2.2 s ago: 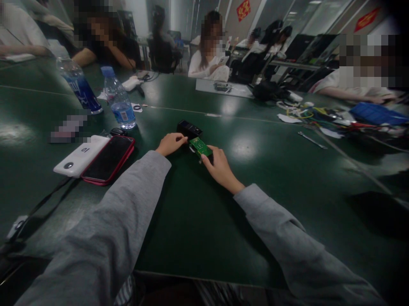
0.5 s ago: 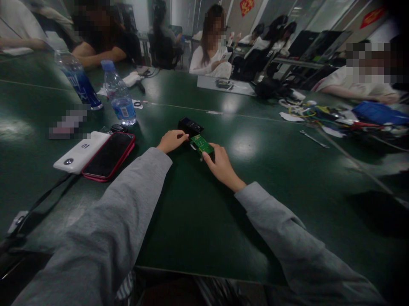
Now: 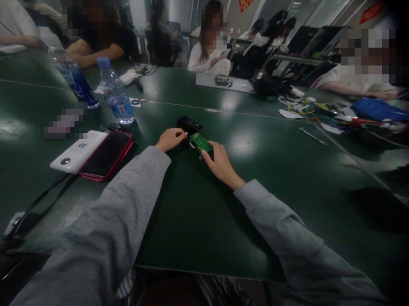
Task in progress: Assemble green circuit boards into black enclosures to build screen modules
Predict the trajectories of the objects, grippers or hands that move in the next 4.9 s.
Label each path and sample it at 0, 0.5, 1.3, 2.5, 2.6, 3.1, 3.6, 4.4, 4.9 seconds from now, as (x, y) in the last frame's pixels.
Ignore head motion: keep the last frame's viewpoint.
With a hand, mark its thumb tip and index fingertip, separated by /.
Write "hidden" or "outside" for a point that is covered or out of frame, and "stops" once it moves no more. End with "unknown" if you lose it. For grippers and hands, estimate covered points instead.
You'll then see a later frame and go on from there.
green circuit board module: (201, 144) (200, 144) (200, 144) (202, 144) (203, 145) (202, 144) (200, 145) (262, 162) (190, 155)
right hand: (202, 151)/(205, 142) (203, 151)/(205, 142) (203, 151)/(205, 143) (204, 151)/(206, 142) (205, 151)/(206, 143) (201, 154)/(204, 145) (200, 155)/(203, 143) (256, 167)/(263, 158) (210, 146)/(210, 133)

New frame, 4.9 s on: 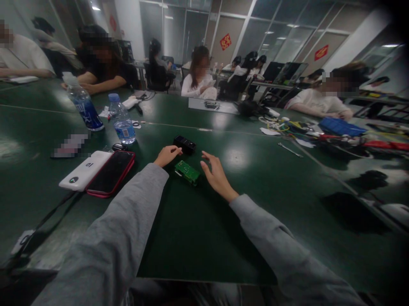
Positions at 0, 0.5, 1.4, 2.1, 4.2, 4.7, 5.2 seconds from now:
green circuit board module: (188, 173) (188, 173) (188, 173) (240, 181) hidden hidden hidden
right hand: (201, 163)/(200, 152) (197, 146)/(198, 144) (192, 153)/(190, 147) (237, 186)/(240, 170) unknown

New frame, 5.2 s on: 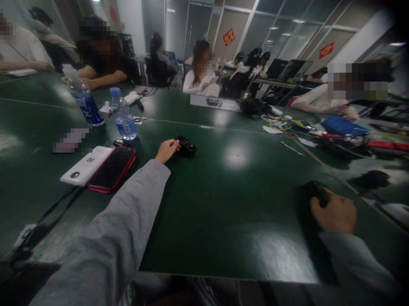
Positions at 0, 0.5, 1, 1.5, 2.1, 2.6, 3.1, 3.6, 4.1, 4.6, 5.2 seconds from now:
left hand: (179, 141)/(180, 147) (173, 133)/(177, 143) (175, 136)/(178, 144) (179, 137)/(180, 146) stops

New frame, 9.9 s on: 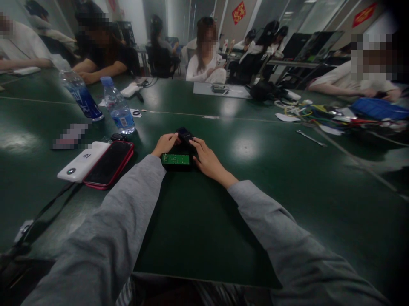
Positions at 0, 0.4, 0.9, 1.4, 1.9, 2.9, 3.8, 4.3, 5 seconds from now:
black enclosure: (186, 137) (186, 137) (186, 137) (185, 137) (186, 137) (186, 138) (188, 139) (190, 141) (194, 147)

